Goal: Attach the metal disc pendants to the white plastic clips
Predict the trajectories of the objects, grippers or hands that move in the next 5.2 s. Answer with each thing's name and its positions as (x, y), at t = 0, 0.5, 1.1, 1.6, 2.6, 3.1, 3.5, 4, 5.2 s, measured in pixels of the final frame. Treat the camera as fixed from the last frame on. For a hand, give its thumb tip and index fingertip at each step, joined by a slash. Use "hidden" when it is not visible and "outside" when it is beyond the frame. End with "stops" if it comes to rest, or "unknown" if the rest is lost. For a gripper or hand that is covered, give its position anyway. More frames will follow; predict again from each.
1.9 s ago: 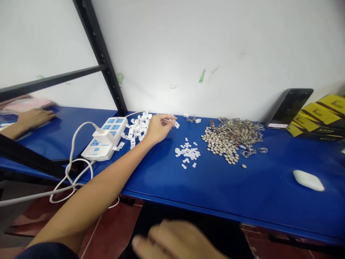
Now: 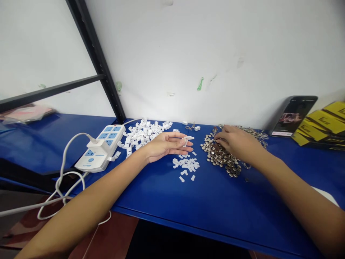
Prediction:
white plastic clip: (189, 138) (188, 136) (194, 142) (194, 141) (195, 142) (189, 139) (189, 139) (190, 142) (190, 142)
coiled wire light string: (217, 140) (200, 147) (197, 153) (197, 154) (192, 155) (182, 153) (182, 152) (183, 156) (184, 155)
small metal disc: hidden hidden hidden hidden hidden hidden hidden (206, 160) (195, 152)
left hand: (186, 141)/(189, 139) (187, 143)/(186, 138) (193, 151)/(190, 143) (193, 151)/(190, 141) (196, 153)/(191, 144) (189, 141)/(191, 140) (187, 142)/(191, 141) (189, 144)/(193, 144) (189, 145)/(192, 143)
right hand: (218, 139)/(216, 141) (203, 139)/(207, 141) (194, 146)/(193, 150) (196, 143)/(195, 148) (195, 146)/(193, 152) (199, 148)/(196, 151) (209, 150)/(210, 151) (205, 159)/(209, 160) (197, 152)/(197, 153)

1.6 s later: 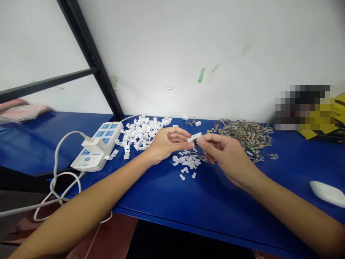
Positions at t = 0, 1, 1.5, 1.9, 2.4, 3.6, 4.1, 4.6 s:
coiled wire light string: (198, 151) (192, 152) (182, 150) (182, 149) (183, 154) (184, 152) (187, 153) (187, 155)
small metal disc: hidden hidden hidden hidden (207, 157) (196, 149) (193, 143) hidden
left hand: (194, 148)/(190, 138) (196, 150)/(191, 141) (189, 138)/(191, 137) (187, 138)/(192, 138) (189, 141)/(193, 140) (189, 142)/(192, 139) (191, 145)/(195, 141) (191, 145)/(194, 143)
right hand: (197, 140)/(195, 145) (196, 143)/(193, 149) (200, 144)/(197, 147) (211, 147)/(212, 148) (207, 156)/(211, 157) (198, 149)/(198, 150) (199, 148)/(191, 148) (206, 143)/(204, 142)

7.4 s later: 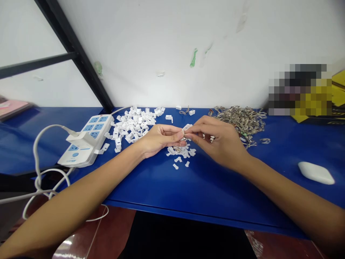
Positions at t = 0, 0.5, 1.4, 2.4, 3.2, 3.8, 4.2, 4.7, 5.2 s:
white plastic clip: (186, 129) (182, 125) (179, 124) (182, 131) (184, 136) stops
coiled wire light string: (180, 145) (178, 142) (176, 137) (176, 142) (179, 147) (179, 148) stops
left hand: (185, 134)/(187, 133) (182, 128)/(184, 128) (178, 123)/(182, 119) (182, 129)/(186, 127) (187, 137)/(190, 134) (185, 137)/(188, 132) (186, 136)/(188, 132) (188, 139)/(189, 134) (187, 136)/(188, 132)
right hand: (191, 134)/(186, 136) (188, 137)/(183, 116) (192, 143)/(192, 145) (190, 142)/(188, 142) (193, 137)/(190, 138) (195, 135)/(188, 136) stops

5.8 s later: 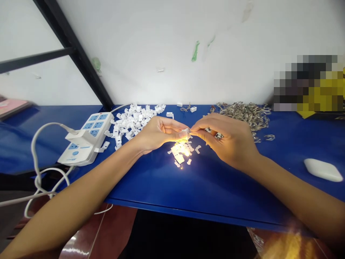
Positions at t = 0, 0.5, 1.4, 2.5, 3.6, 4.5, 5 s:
white plastic clip: (185, 133) (186, 135) (188, 130) (177, 157) stops
left hand: (190, 134)/(190, 130) (189, 138)/(192, 132) (185, 130)/(189, 123) (180, 114)/(184, 123) (185, 128)/(189, 124) (184, 129)/(186, 123) (183, 126)/(185, 123)
right hand: (198, 129)/(191, 135) (194, 134)/(191, 139) (186, 138)/(185, 129) (185, 113)/(177, 117) (198, 144)/(202, 144) (212, 104)/(216, 105) (211, 105)/(213, 106)

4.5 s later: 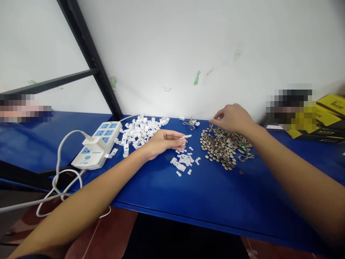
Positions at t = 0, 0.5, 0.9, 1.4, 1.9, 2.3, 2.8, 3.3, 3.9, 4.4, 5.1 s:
white plastic clip: (185, 137) (185, 136) (183, 134) (184, 134) (184, 130) (188, 133) (189, 134) (185, 131) (185, 131) (182, 129) (184, 135)
coiled wire light string: (212, 125) (210, 124) (217, 121) (225, 117) (191, 141) (185, 144) (185, 146) (184, 145) (182, 147) (181, 146) (183, 151)
left hand: (187, 142)/(189, 137) (187, 139)/(188, 136) (185, 138)/(186, 135) (186, 138)/(186, 135) (184, 137)/(183, 131) (187, 139)/(187, 133) (187, 139)/(186, 133) (184, 134)/(186, 129) (184, 133)/(184, 129) (181, 130)/(181, 127) (185, 135)/(189, 134)
right hand: (212, 120)/(216, 121) (212, 121)/(213, 122) (219, 117)/(222, 118) (225, 107)/(229, 106) (191, 137)/(195, 136) (187, 139)/(185, 137) (186, 139)/(185, 139) (189, 139)/(185, 135) (194, 145)/(183, 138) (188, 153)/(176, 136) (198, 145)/(199, 145)

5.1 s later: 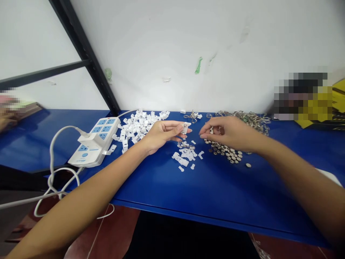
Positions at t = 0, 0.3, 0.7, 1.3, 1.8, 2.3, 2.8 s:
coiled wire light string: (184, 145) (189, 148) (192, 149) stops
small metal disc: hidden (209, 151) (189, 133) stops
small metal disc: hidden hidden hidden hidden hidden (201, 144) (196, 135)
right hand: (200, 138)/(201, 138) (206, 152)/(212, 151) (194, 133)/(190, 134) (195, 136)/(187, 134) (203, 138)/(206, 138) (201, 143)/(206, 142) (196, 135)/(199, 136)

